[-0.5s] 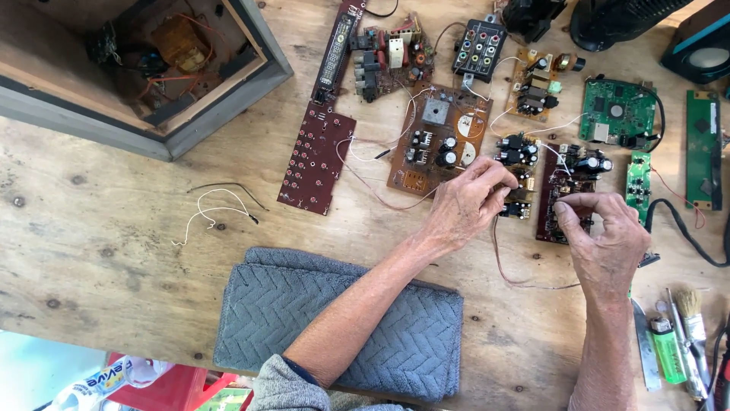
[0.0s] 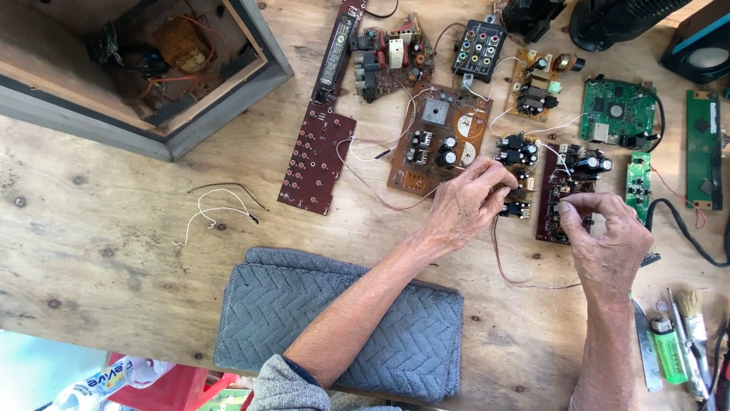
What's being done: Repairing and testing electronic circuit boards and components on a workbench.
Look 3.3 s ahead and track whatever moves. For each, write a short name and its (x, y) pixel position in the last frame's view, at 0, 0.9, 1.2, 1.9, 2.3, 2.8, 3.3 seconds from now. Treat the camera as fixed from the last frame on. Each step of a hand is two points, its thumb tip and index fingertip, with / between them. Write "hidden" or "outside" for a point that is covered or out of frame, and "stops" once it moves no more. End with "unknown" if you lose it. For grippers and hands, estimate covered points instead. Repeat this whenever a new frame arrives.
right hand: (566, 205)/(568, 206) (591, 195)/(581, 188) (585, 200)/(558, 186) (579, 196)/(561, 185) (582, 199)/(563, 185) (580, 197)/(565, 184) (612, 196)/(612, 185)

